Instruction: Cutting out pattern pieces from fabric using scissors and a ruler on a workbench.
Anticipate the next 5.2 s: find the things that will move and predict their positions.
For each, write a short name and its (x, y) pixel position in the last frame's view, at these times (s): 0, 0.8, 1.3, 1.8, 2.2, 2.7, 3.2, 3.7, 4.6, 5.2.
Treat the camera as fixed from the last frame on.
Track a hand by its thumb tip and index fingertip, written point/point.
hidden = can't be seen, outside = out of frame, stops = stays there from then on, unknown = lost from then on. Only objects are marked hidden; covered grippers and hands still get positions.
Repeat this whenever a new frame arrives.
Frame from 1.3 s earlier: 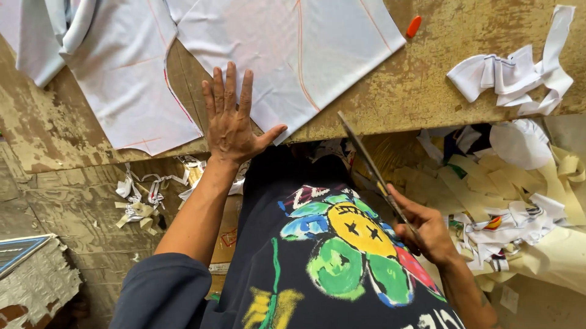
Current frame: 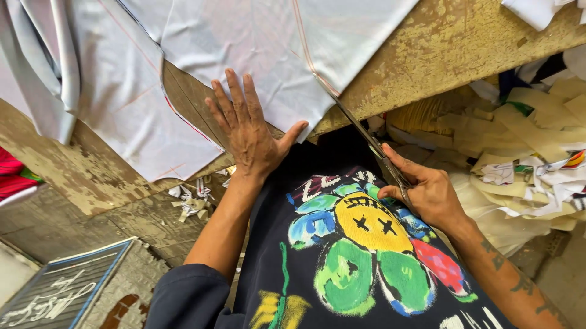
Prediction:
large metal tailor's scissors: (368, 139) (323, 140) (318, 117) (327, 89) (331, 65) (407, 147) (473, 166) (394, 154) (293, 84) (296, 59)
flat white fabric piece with orange pattern lines: (275, 46) (275, 46) (275, 46) (275, 46) (275, 46) (270, 7) (313, 16) outside (297, 11) (297, 9)
left hand: (308, 120)/(245, 79) (287, 118)/(287, 98) (279, 116)/(282, 88) (278, 115)/(279, 81) (275, 115)/(278, 81) (311, 102)/(344, 47) (438, 85)/(420, 61) (169, 53)/(134, 19) outside outside
right hand: (380, 195)/(383, 151) (308, 191)/(329, 150) (310, 171)/(328, 131) (334, 140)/(337, 102) (344, 111)/(342, 76) (419, 205)/(413, 151) (466, 216)/(475, 163) (399, 187)/(403, 150) (266, 137)/(300, 95) (276, 111)/(300, 70)

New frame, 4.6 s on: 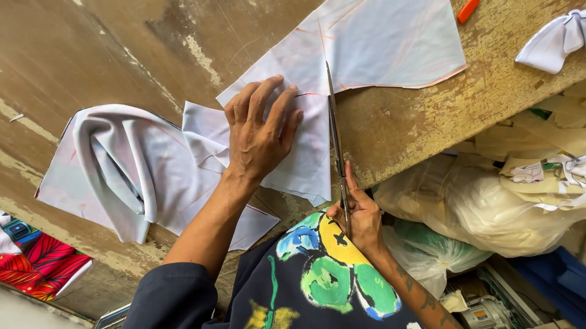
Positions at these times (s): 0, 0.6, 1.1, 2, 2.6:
large metal tailor's scissors: (339, 160) (340, 140) (350, 153) (418, 57) (412, 47)
flat white fabric piece with orange pattern lines: (320, 82) (319, 80) (318, 82) (312, 61) (308, 58)
left hand: (298, 111)/(295, 90) (296, 109)/(293, 89) (295, 109)/(292, 89) (295, 101)/(308, 66) (288, 112)/(302, 61)
right hand: (326, 213)/(347, 168) (332, 191)/(344, 149) (356, 205)/(357, 159) (485, 76)/(425, 53) (468, 79)/(422, 41)

